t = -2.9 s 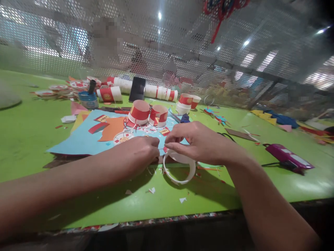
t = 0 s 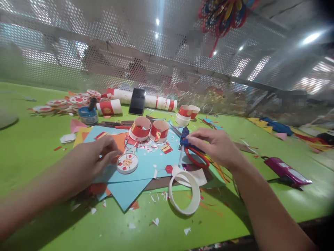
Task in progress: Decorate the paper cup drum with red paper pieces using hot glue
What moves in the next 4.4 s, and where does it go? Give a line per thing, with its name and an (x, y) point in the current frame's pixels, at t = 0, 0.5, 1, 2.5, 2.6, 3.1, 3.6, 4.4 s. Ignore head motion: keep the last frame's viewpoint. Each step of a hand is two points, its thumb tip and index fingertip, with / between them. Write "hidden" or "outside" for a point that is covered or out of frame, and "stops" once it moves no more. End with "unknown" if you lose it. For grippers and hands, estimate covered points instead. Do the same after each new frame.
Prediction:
blue hot glue gun: (185, 137) (185, 137) (191, 137) (219, 119) (225, 116) (166, 148) (155, 150) (152, 152)
round white paper cup drum with red decorations: (127, 162) (127, 162) (127, 162) (127, 162) (127, 162) (127, 162) (137, 168) (137, 170)
left hand: (119, 150)/(115, 156) (129, 155)/(126, 162) (120, 146)/(122, 150) unknown
right hand: (190, 139)/(186, 143) (215, 120)/(212, 126) (190, 140)/(191, 137) (215, 125)/(209, 122) (218, 121)/(210, 123) (178, 156)/(178, 161) (164, 159)/(178, 165) (160, 161)/(175, 167)

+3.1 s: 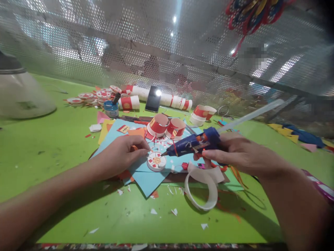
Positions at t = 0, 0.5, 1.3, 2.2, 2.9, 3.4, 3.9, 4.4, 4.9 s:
blue hot glue gun: (197, 143) (184, 146) (180, 148) (185, 146) (187, 144) (180, 149) stops
left hand: (148, 150)/(148, 154) (148, 156)/(148, 161) (146, 159)/(147, 165) (146, 158)/(147, 163) (149, 153)/(148, 155) (149, 156)/(149, 159) (149, 157)/(150, 159) (150, 158)/(152, 157) (150, 159)/(153, 156)
right hand: (202, 153)/(200, 158) (185, 155)/(198, 163) (181, 156)/(195, 164) (185, 156)/(191, 162) (187, 154)/(194, 161) (182, 158)/(199, 167) (182, 158)/(197, 166) (183, 160)/(200, 169) (183, 160)/(200, 168)

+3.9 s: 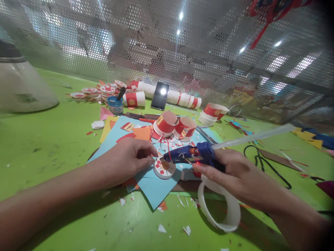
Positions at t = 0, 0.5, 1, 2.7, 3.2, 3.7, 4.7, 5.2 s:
blue hot glue gun: (193, 154) (193, 155) (194, 155) (235, 128) (219, 140) (214, 142) (218, 145) (218, 145)
left hand: (156, 161)/(156, 162) (156, 162)/(158, 160) (157, 163)/(159, 159) (155, 159)/(157, 155) (162, 154)/(155, 155) (160, 152)/(157, 152) (169, 163)/(163, 159) (170, 163)/(165, 162)
right hand: (196, 164)/(216, 176) (197, 166)/(219, 179) (197, 166)/(219, 179) (224, 137)/(229, 144) (215, 149)/(219, 143) (221, 151)/(218, 145) (164, 162)/(167, 171) (165, 162)/(168, 172)

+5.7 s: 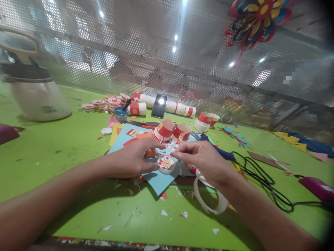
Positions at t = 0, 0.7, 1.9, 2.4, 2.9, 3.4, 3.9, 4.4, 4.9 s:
thin red and white paper strip: (172, 153) (171, 158) (163, 161) (163, 161) hidden hidden hidden hidden hidden
left hand: (158, 166)/(164, 148) (165, 173)/(173, 146) (167, 170)/(171, 146) (167, 171)/(170, 150) (166, 171)/(171, 152) (166, 170)/(171, 153) (167, 170)/(171, 143) (167, 171)/(171, 146) (165, 170)/(171, 148)
right hand: (173, 155)/(177, 160) (172, 160)/(175, 166) (167, 162)/(166, 168) (165, 162)/(164, 167) (164, 163)/(164, 168) (166, 164)/(164, 168) (168, 157)/(168, 163) (166, 160)/(168, 165) (167, 163)/(162, 166)

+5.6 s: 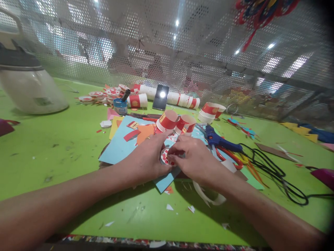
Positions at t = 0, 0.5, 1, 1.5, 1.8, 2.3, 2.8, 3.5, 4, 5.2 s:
left hand: (171, 163)/(174, 134) (167, 161)/(175, 132) (166, 163)/(174, 141) (167, 163)/(175, 137) (166, 163)/(174, 134) (171, 165)/(172, 133) (172, 163)/(169, 152) (172, 164)/(170, 152) (172, 163)/(170, 153) (176, 150)/(173, 156)
right hand: (174, 155)/(168, 160) (170, 156)/(170, 162) (171, 156)/(171, 165) (176, 159)/(172, 165) (174, 158)/(172, 165) (180, 150)/(179, 154) (195, 151)/(192, 158) (192, 149)/(194, 152) (191, 144)/(190, 151) (179, 147)/(183, 150)

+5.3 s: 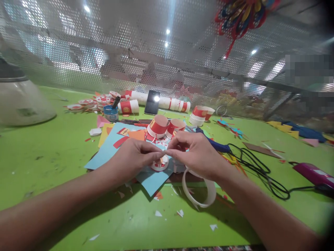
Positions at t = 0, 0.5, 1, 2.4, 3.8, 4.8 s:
left hand: (165, 155)/(164, 160) (146, 138)/(140, 148) (148, 150)/(151, 151) (155, 171)/(151, 168) (151, 170)/(152, 164) (151, 171)/(151, 166)
right hand: (167, 152)/(169, 155) (174, 141)/(176, 147) (168, 158)/(161, 161) (166, 166)/(149, 154) (165, 173)/(157, 180) (165, 174)/(153, 177)

